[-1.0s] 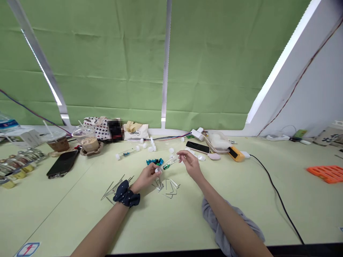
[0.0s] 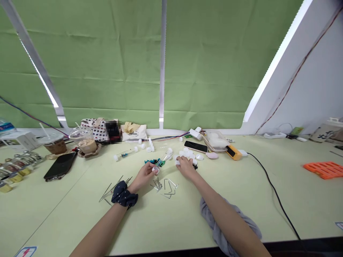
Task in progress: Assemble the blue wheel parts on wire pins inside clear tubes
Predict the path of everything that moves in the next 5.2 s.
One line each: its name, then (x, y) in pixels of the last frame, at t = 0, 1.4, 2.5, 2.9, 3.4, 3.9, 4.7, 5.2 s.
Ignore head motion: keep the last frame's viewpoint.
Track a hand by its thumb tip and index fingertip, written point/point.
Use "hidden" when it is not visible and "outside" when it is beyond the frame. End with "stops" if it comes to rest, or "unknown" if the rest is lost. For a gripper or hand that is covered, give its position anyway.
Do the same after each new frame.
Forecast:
clear tube with blue wheel parts: (162, 162) (162, 165) (134, 159) (127, 158) (125, 153) stops
white end cap: (177, 162) (175, 159) (145, 155) (137, 154) (135, 150) stops
right hand: (178, 164)/(177, 160) (175, 161)/(172, 156) (178, 162)/(176, 163) (177, 165)/(175, 166) (178, 165)/(176, 166) (177, 166)/(176, 167) (177, 166)/(175, 166) (182, 166)/(181, 164)

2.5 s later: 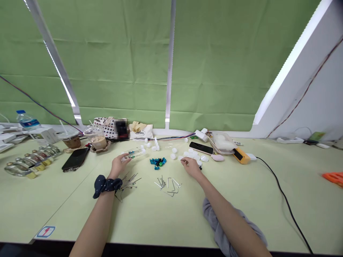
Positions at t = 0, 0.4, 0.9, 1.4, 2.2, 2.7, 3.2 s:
clear tube with blue wheel parts: (140, 156) (134, 155) (132, 150) stops
white end cap: (150, 153) (143, 151) (141, 148) stops
right hand: (182, 162)/(180, 162) (182, 164)/(179, 165) (182, 165)/(180, 165) (181, 166)/(180, 166) (182, 165)/(179, 166) (186, 166)/(185, 164) (190, 164)/(187, 162)

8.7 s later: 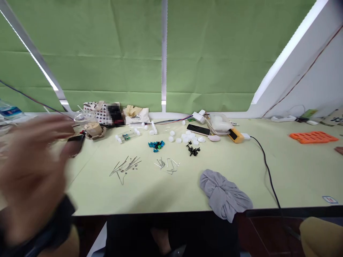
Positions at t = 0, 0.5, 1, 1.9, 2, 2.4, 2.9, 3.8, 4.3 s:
blue wheel part: hidden hidden hidden (138, 145) (134, 145) (129, 143) (129, 143) (130, 143) (154, 153)
straight wire pin: hidden hidden hidden hidden hidden hidden hidden (133, 155) (158, 145)

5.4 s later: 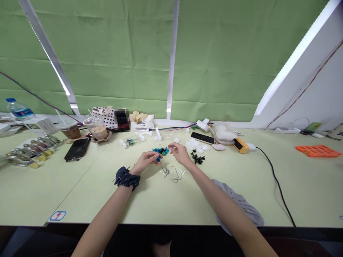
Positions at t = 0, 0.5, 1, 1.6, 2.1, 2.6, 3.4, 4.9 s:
bent metal pin: hidden hidden hidden hidden (168, 171) (168, 170) (167, 166) (167, 158)
left hand: (158, 155)/(162, 157) (154, 152)/(158, 152) (155, 152)/(157, 151) (155, 153)/(158, 151) (155, 153)/(158, 151) (156, 154)/(158, 152) (157, 157)/(160, 153) (164, 161)/(163, 159)
right hand: (170, 150)/(167, 150) (173, 172)/(172, 171) (174, 167)/(171, 169) (173, 170)/(168, 172) (173, 169)/(167, 171) (171, 169)/(168, 173) (171, 164)/(166, 166) (169, 158)/(164, 157)

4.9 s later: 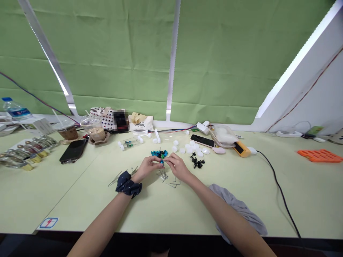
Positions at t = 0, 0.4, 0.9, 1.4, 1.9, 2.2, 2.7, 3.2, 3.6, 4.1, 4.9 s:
blue wheel part: (162, 162) (162, 162) (163, 162) (164, 163) (164, 163) (165, 163) (163, 163) (164, 164) (164, 164) (163, 163) (155, 155)
bent metal pin: (166, 162) (166, 162) (167, 162) (167, 164) (167, 163) (167, 163) (167, 163) (168, 164) (167, 164) (167, 163) (169, 171)
left hand: (163, 165)/(162, 162) (163, 166)/(162, 163) (165, 166)/(162, 163) (166, 167)/(163, 164) (166, 166)/(163, 164) (166, 167)/(164, 164) (165, 166)/(163, 164) (166, 167)/(163, 165) (166, 166)/(163, 165) (165, 166)/(163, 165) (156, 157)/(156, 155)
right hand: (168, 162)/(163, 161) (169, 161)/(165, 162) (170, 160)/(168, 163) (169, 160)/(167, 163) (169, 161)/(168, 162) (169, 160)/(168, 165) (170, 161)/(168, 163) (169, 161)/(169, 166) (169, 162)/(167, 163) (170, 163)/(166, 166) (168, 170)/(169, 170)

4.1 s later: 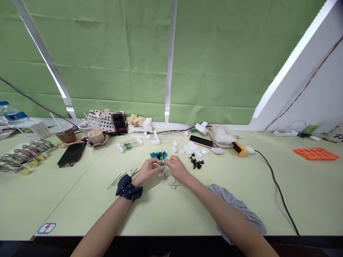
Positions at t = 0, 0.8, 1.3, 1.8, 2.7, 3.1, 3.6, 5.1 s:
blue wheel part: (162, 164) (154, 157) (155, 159) (158, 160) (162, 161) stops
bent metal pin: (166, 164) (168, 173) (170, 174) stops
small black plastic part: hidden hidden hidden (172, 155) (167, 161) stops
left hand: (164, 167)/(162, 166) (155, 159)/(155, 156) (156, 160)/(155, 157) (158, 162)/(158, 158) (160, 164)/(160, 160) stops
right hand: (169, 165)/(165, 167) (167, 171)/(169, 171) (193, 159)/(190, 159) (175, 156)/(173, 155) (168, 163)/(167, 158) (170, 159)/(168, 161) (170, 158)/(169, 161) (168, 162)/(168, 153)

